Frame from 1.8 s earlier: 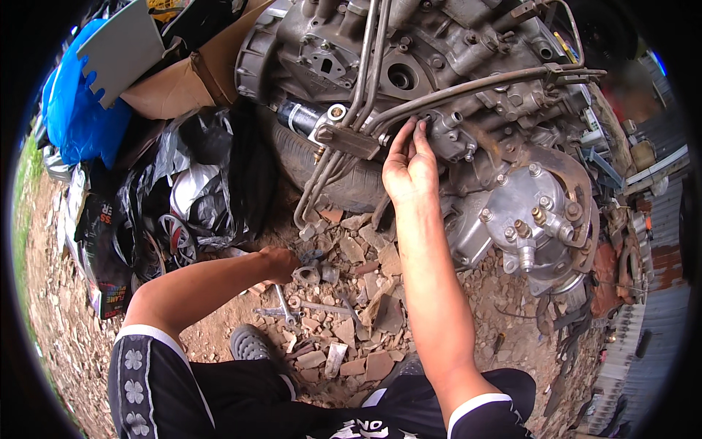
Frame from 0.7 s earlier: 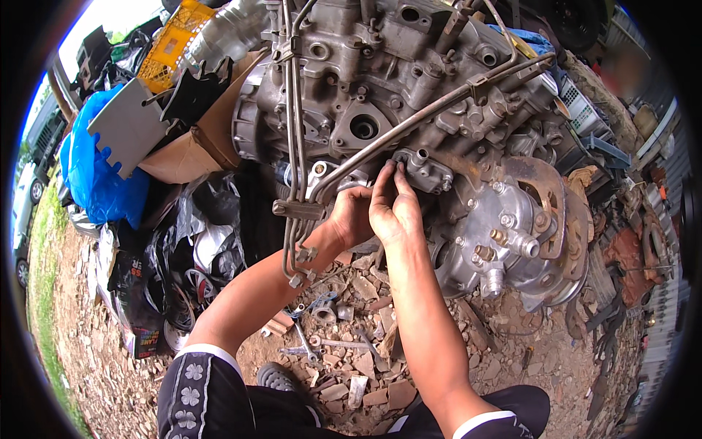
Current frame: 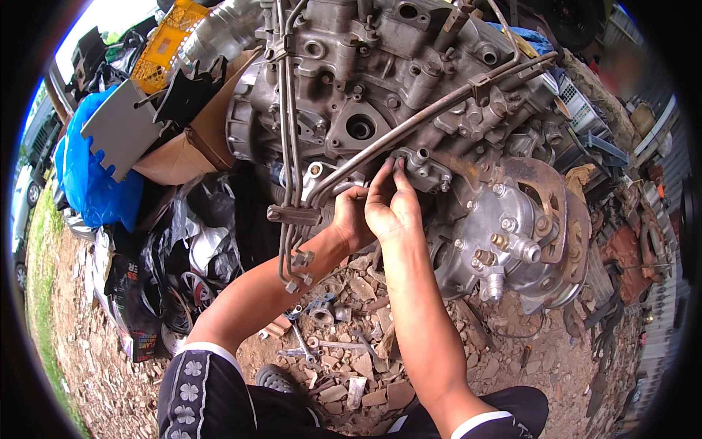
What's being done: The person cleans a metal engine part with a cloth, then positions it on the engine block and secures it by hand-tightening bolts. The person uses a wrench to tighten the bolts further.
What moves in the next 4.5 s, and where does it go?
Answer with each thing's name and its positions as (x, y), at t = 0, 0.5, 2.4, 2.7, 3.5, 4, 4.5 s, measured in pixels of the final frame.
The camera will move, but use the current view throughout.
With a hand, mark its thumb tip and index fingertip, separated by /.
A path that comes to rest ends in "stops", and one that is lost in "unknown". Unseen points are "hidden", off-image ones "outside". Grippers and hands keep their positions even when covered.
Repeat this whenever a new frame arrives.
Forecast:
small steel bolt: hidden hidden (406, 214) (438, 189) (440, 187) (443, 186) (446, 185)
left hand: (368, 188)/(395, 184) (365, 188)/(397, 186) (383, 220)/(396, 225) (401, 209)/(402, 206) (431, 183)/(427, 197) (430, 180)/(424, 190) (429, 180)/(423, 190)
right hand: (401, 163)/(397, 160) (402, 159)/(396, 157) (419, 209)/(414, 205) (447, 189)/(440, 185) (451, 185)/(434, 192) stops

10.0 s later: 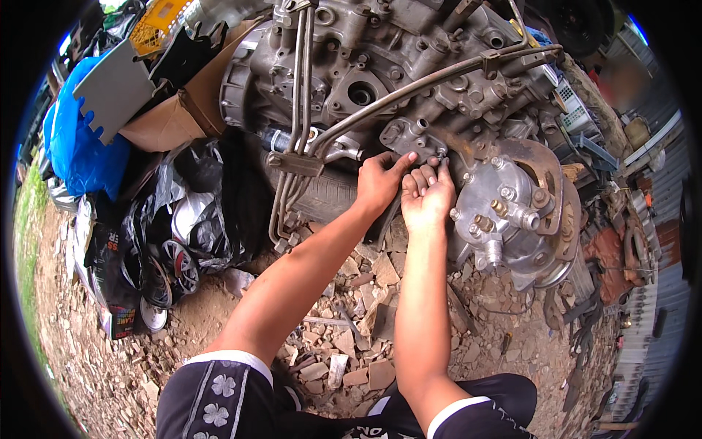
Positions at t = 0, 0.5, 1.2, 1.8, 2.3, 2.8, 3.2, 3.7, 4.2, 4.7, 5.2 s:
small steel bolt: hidden hidden hidden hidden hidden hidden hidden hidden hidden (325, 283) (349, 228)
left hand: (413, 157)/(400, 170) (413, 162)/(402, 174) (294, 324)/(298, 313) (272, 334)/(277, 319) (272, 321)/(286, 304) (271, 321)/(284, 311) (274, 315)/(279, 306) (286, 337)/(300, 326) (288, 328)/(298, 318) (319, 286)/(320, 275) (343, 225)/(340, 225)
right hand: (449, 159)/(430, 163) (449, 158)/(434, 162) (308, 269)/(311, 273) (302, 329)/(301, 323) (310, 301)/(308, 302) (312, 317)/(312, 305) (304, 298)/(302, 295) (341, 306)/(337, 304) (340, 302)/(345, 303) (335, 286)/(339, 286) (357, 228)/(353, 228)

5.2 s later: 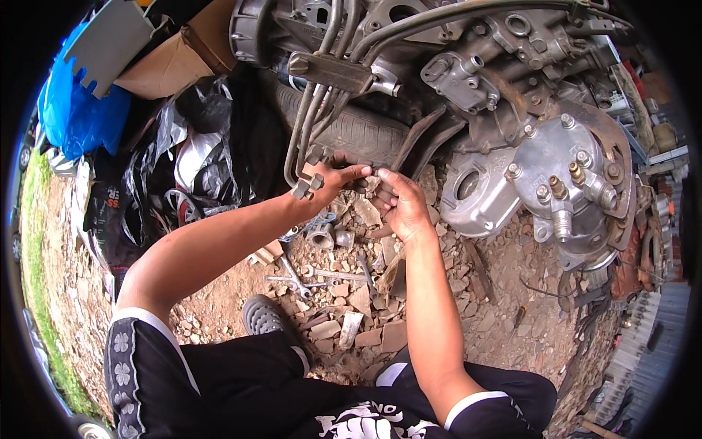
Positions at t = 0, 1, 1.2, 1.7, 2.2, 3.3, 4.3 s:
small steel bolt: (374, 173) (438, 99) (440, 98) (437, 97) (435, 94) (430, 99) hidden
left hand: (367, 170)/(364, 169) (375, 191)/(373, 194) (373, 191)/(370, 195) (372, 191)/(369, 195) (370, 191)/(369, 195) (370, 193)/(367, 198) (357, 193)/(353, 197)
right hand: (383, 174)/(379, 173) (434, 101)/(440, 103) (438, 97)/(441, 98) (443, 100)/(430, 91) (444, 99)/(429, 90) (441, 109)/(419, 96) (407, 124)/(401, 120)

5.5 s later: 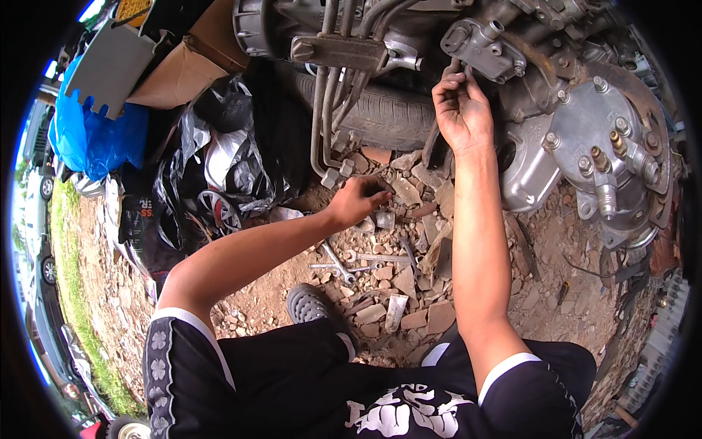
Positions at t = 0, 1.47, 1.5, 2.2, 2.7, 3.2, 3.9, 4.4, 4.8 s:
silver combination wrench: (338, 262) (338, 262) (338, 262) (338, 262) (338, 262) (340, 271) (377, 201) (426, 106) (463, 78)
left hand: (387, 199)/(387, 198) (373, 234)/(376, 214) (374, 233)/(376, 212) (369, 238)/(368, 227) (341, 252)/(344, 243) (326, 257)/(340, 253) (351, 230)/(356, 216) (382, 125)/(374, 113) (400, 180)/(400, 181)
right hand: (469, 71)/(458, 62) (389, 220)/(383, 219) (390, 219)/(383, 218) (393, 215)/(396, 216) (391, 195)/(399, 194) (400, 242)/(402, 238) (358, 204)/(367, 207) (416, 121)/(406, 107) (460, 79)/(450, 82)

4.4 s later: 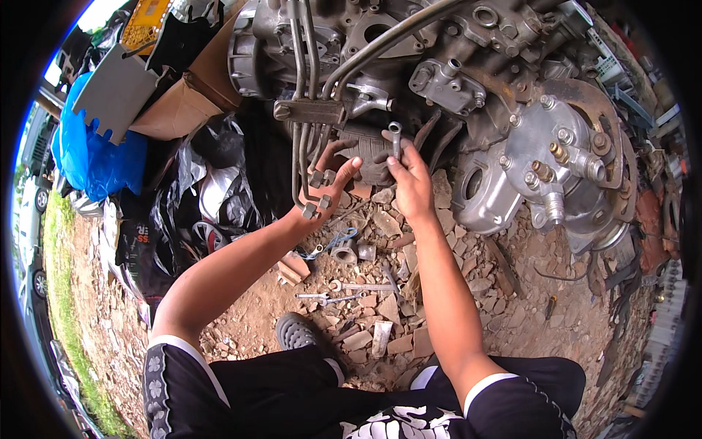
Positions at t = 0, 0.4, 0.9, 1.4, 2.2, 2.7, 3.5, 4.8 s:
silver combination wrench: (396, 143) (432, 114) (430, 106) (403, 122) (429, 105) (399, 120) (426, 104) (444, 108)
left hand: (362, 162)/(355, 150) (380, 211)/(381, 212) (374, 214)/(372, 217) (370, 217)/(370, 220) (368, 221)/(365, 223) (368, 221)/(366, 225) (361, 224)/(359, 226) (366, 339)/(337, 272)
right hand: (392, 156)/(383, 144) (432, 114)/(425, 118) (432, 105)/(422, 103) (432, 110)/(414, 107) (434, 106)/(429, 103) (434, 107)/(415, 99) (433, 106)/(432, 102) (416, 114)/(424, 110)

